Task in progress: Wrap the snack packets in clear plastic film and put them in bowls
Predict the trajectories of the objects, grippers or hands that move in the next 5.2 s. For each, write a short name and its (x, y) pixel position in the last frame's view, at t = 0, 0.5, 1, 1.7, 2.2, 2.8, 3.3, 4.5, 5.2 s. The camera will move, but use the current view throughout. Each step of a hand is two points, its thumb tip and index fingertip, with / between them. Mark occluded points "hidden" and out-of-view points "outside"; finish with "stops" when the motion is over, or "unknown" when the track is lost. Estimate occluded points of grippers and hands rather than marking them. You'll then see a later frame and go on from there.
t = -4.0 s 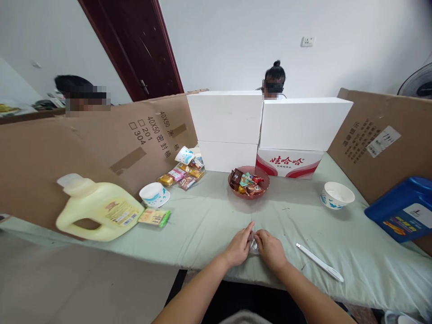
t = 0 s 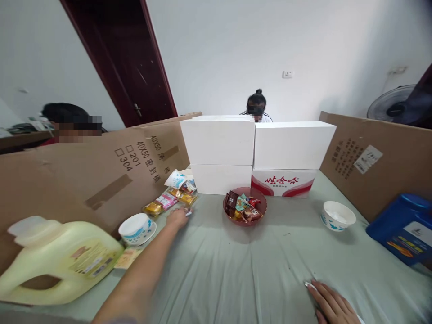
clear plastic film: (188, 212) (251, 284) (264, 290) (263, 282) (262, 283) (252, 288) (275, 288) (266, 314) (255, 301)
reddish-brown snack packet: (187, 212) (252, 279) (262, 286) (262, 280) (261, 281) (253, 283) (264, 284) (266, 281) (248, 229)
white utility knife: hidden (315, 296) (301, 302) (285, 303) (292, 295) (345, 318) stops
left hand: (188, 218)/(185, 210) (248, 278)/(251, 268) (252, 275)/(249, 262) (260, 300)/(267, 291) (263, 305)/(264, 292) (240, 288)/(240, 289) (234, 286)/(234, 277) (259, 293)/(266, 269) (245, 241)/(247, 225)

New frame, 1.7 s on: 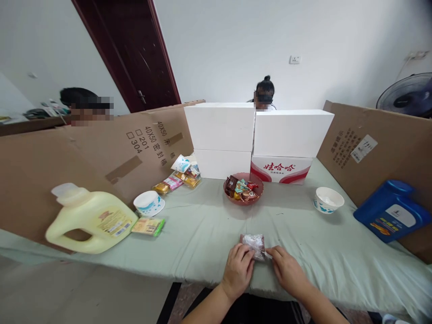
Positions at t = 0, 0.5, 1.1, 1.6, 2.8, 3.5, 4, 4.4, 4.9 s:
clear plastic film: (253, 245) (253, 246) (244, 250) (263, 248) (255, 268) (247, 260) (256, 266) (254, 258) (253, 249)
reddish-brown snack packet: (253, 246) (253, 247) (246, 249) (255, 249) (258, 249) (245, 207) (238, 194) stops
white utility knife: (269, 256) (275, 251) (310, 261) stops
left hand: (251, 259)/(257, 253) (253, 263)/(254, 254) (235, 249)/(235, 251) (229, 246)/(230, 240) (251, 256)/(258, 238) (240, 215)/(244, 202) (255, 251)/(259, 241) (249, 245)/(248, 225) (234, 281)/(237, 259)
right hand: (277, 261)/(263, 251) (276, 251)/(273, 253) (249, 257)/(249, 239) (302, 255)/(301, 249) (269, 268)/(267, 242) (259, 269)/(263, 242) (263, 250)/(262, 242) (255, 240)/(261, 221) (278, 281)/(272, 255)

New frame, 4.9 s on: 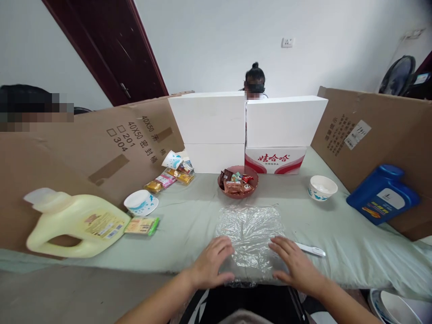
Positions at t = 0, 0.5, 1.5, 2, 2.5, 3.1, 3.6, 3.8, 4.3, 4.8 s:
clear plastic film: (248, 241) (245, 247) (247, 241) (247, 244) (242, 248) (238, 248) (239, 236) stops
left hand: (231, 272)/(234, 251) (211, 256)/(213, 259) (248, 245)/(247, 227) (252, 248)/(250, 227) (215, 277)/(220, 260) (199, 263)/(209, 260) (209, 229)/(210, 231) (211, 228)/(213, 230) (239, 238)/(237, 223) (222, 233)/(218, 221)
right hand: (275, 268)/(268, 244) (282, 262)/(280, 264) (268, 228)/(268, 220) (249, 245)/(251, 224) (279, 281)/(270, 257) (271, 272)/(265, 262) (268, 230)/(268, 234) (266, 227)/(266, 231) (242, 249)/(240, 229) (266, 238)/(263, 227)

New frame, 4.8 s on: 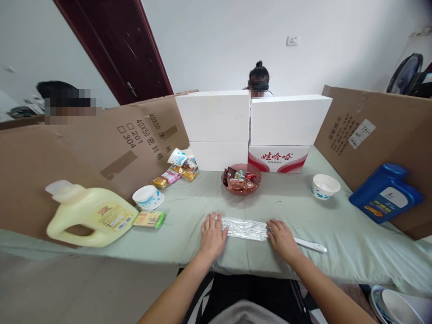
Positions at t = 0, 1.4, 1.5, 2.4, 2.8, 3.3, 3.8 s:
clear plastic film: (245, 229) (248, 242) (248, 243) (249, 245) (248, 246) (249, 240) (243, 236)
left hand: (226, 227)/(222, 216) (244, 234)/(240, 234) (244, 233)/(240, 233) (251, 245)/(252, 229) (246, 242)/(251, 238) (245, 244)/(251, 226) (238, 239)/(242, 219)
right hand: (269, 233)/(265, 223) (262, 255)/(257, 253) (257, 251)/(257, 252) (256, 272)/(247, 261) (253, 268)/(249, 269) (252, 254)/(245, 255) (246, 229)/(247, 232)

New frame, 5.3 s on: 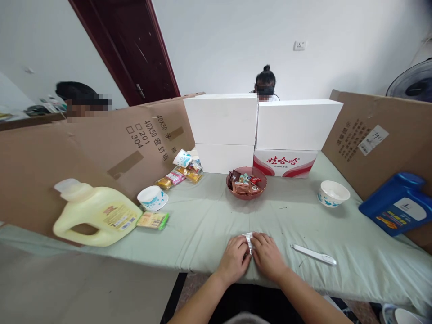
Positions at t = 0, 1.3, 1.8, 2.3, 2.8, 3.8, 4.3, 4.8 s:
yellow snack packet: (192, 176) (192, 176) (194, 172) (203, 189) (263, 241) (262, 246) (262, 247) (266, 249)
clear plastic film: hidden hidden (194, 172) (202, 188) (261, 239) (262, 243) (262, 246) (264, 248)
white utility knife: (315, 255) (315, 255) (315, 255) (307, 251) (299, 247) (265, 254) (266, 248) (303, 251)
left hand: (250, 254)/(253, 253) (242, 251)/(247, 249) (202, 177)/(194, 170) (204, 187)/(198, 182) (253, 245)/(259, 243) (257, 257)/(260, 248) (254, 257)/(261, 252) (253, 255)/(253, 245)
right hand: (255, 247)/(249, 239) (324, 181)/(326, 183) unknown

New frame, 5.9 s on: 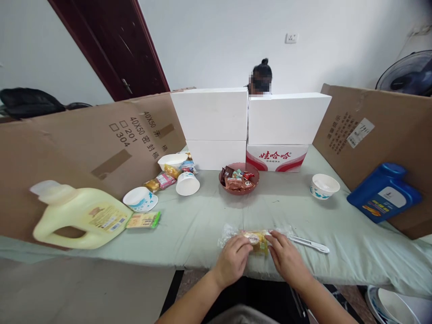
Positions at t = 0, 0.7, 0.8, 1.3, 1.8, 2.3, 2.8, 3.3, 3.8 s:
yellow snack packet: (256, 240) (253, 240) (252, 239) (257, 240) (219, 202) (247, 176) stops
clear plastic film: (256, 239) (261, 232) (255, 237) (254, 253) (245, 246) (247, 247) (248, 244) (251, 244) (253, 238)
left hand: (247, 252)/(255, 250) (239, 246)/(244, 247) (242, 268)/(244, 266) (251, 250)/(257, 234) (220, 209)/(219, 198) (252, 195)/(254, 191) (225, 303)/(235, 284) (219, 249)/(222, 251) (223, 236)/(224, 238)
right hand: (271, 246)/(264, 238) (280, 252)/(276, 255) (285, 267)/(278, 268) (264, 247)/(261, 231) (262, 253)/(261, 230) (262, 252)/(261, 230) (265, 250)/(262, 231) (284, 285)/(274, 270) (279, 243)/(277, 251)

